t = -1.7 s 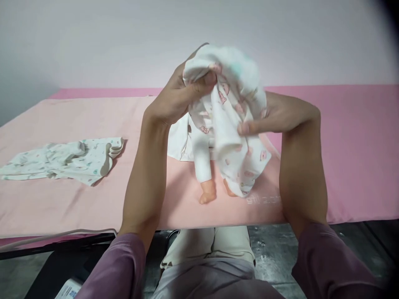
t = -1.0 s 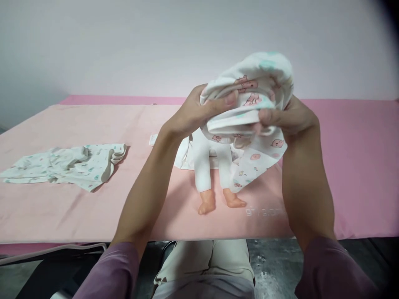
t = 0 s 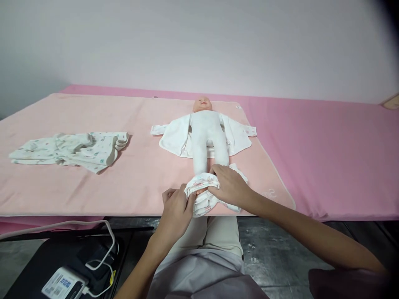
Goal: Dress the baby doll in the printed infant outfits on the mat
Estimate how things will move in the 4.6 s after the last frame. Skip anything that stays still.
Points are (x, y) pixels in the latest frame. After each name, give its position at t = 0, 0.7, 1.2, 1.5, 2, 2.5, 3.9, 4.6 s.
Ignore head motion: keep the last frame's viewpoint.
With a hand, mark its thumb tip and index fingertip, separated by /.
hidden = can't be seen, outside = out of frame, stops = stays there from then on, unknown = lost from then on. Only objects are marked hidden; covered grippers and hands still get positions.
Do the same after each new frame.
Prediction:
white baby pants with pink print: (209, 189) (214, 174) (218, 173) (216, 171) (212, 170) (215, 172) (215, 166) (214, 169)
left hand: (195, 192)/(195, 195) (192, 173)/(194, 164) (220, 157)/(215, 159) (211, 165)/(212, 163) (209, 162)/(211, 161) (216, 155)/(215, 158) (208, 173)/(215, 165) (211, 162)/(218, 158)
right hand: (212, 186)/(213, 179) (218, 169)/(216, 161) (224, 155)/(222, 153) (220, 157)/(222, 155) (220, 161)/(217, 164) (219, 175)/(217, 171) (222, 153)/(218, 160) (223, 162)/(214, 164)

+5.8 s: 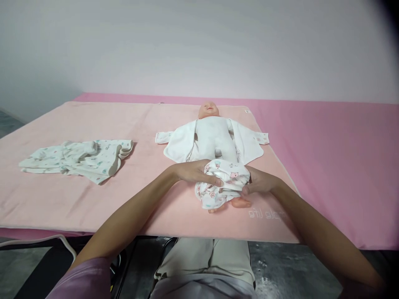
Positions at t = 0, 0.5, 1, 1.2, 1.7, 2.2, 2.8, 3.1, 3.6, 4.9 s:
white baby pants with pink print: (221, 182) (221, 183) (236, 201) (237, 202) (237, 200) (225, 193) (228, 193) (223, 192) stops
left hand: (223, 186)/(227, 184) (227, 179)/(228, 176) (228, 190)/(241, 184) (231, 194)/(240, 186) (232, 195)/(240, 186) (224, 191)/(237, 178) (225, 196)/(224, 176) (220, 169)/(214, 178) (218, 170)/(217, 177) (211, 172)/(197, 182)
right hand: (243, 191)/(230, 187) (228, 180)/(225, 173) (240, 208)/(247, 200) (251, 209)/(255, 200) (246, 206)/(247, 199) (235, 199)/(241, 184) (245, 161)/(246, 177) (219, 168)/(232, 177) (223, 166)/(225, 169) (231, 168)/(243, 173)

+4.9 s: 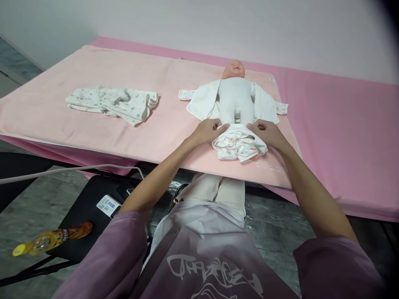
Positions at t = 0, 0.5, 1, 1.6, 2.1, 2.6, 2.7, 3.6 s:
white baby pants with pink print: (239, 144) (240, 132) (232, 130) (231, 131) (232, 129) (228, 124) stops
baby doll: (236, 98) (237, 95) (234, 94) (234, 93) (235, 87) (234, 82) (234, 82) (232, 86)
left hand: (231, 125)/(217, 132) (221, 102)/(232, 109) (227, 99)/(216, 110) (228, 93)/(216, 104) (223, 89)/(228, 100) (222, 93)/(215, 100) (229, 94)/(221, 99) (227, 82)/(219, 92)

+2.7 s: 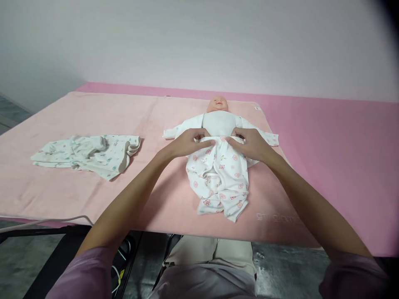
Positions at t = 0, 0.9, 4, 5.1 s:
white baby pants with pink print: (219, 174) (219, 167) (217, 163) (219, 161)
left hand: (214, 143)/(207, 147) (212, 124)/(205, 133) (208, 116)/(203, 127) (208, 116)/(203, 127)
right hand: (226, 139)/(241, 144) (231, 123)/(231, 132) (230, 120)/(236, 128) (231, 115)/(232, 127)

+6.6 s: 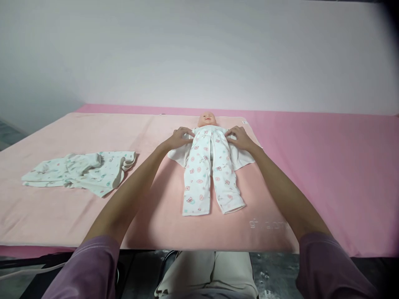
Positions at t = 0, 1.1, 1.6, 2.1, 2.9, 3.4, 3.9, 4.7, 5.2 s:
left hand: (195, 141)/(194, 138) (195, 147)/(192, 145) (201, 152)/(201, 149) (199, 144)/(196, 135) (201, 138)/(199, 126) (198, 138)/(201, 126) (199, 129)/(198, 128) (194, 208)/(192, 199) (205, 222)/(201, 208)
right hand: (226, 139)/(225, 137) (218, 150)/(215, 143) (218, 145)/(215, 141) (227, 138)/(225, 133) (224, 132)/(222, 122) (225, 134)/(222, 125) (219, 127)/(221, 127) (214, 204)/(211, 201) (236, 206)/(237, 196)

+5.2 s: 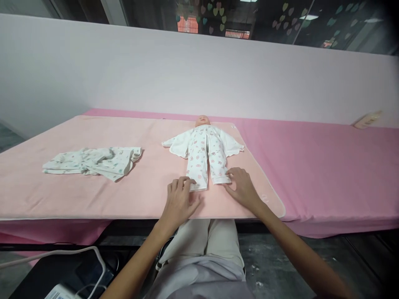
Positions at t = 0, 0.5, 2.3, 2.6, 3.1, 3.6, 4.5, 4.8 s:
left hand: (200, 193)/(197, 184) (210, 186)/(214, 183) (193, 165)/(193, 167) (178, 149)/(171, 150) (197, 134)/(197, 131) (190, 157)/(190, 152) (199, 126)/(193, 127) (203, 121)/(201, 125)
right hand: (224, 184)/(224, 177) (232, 186)/(232, 183) unknown

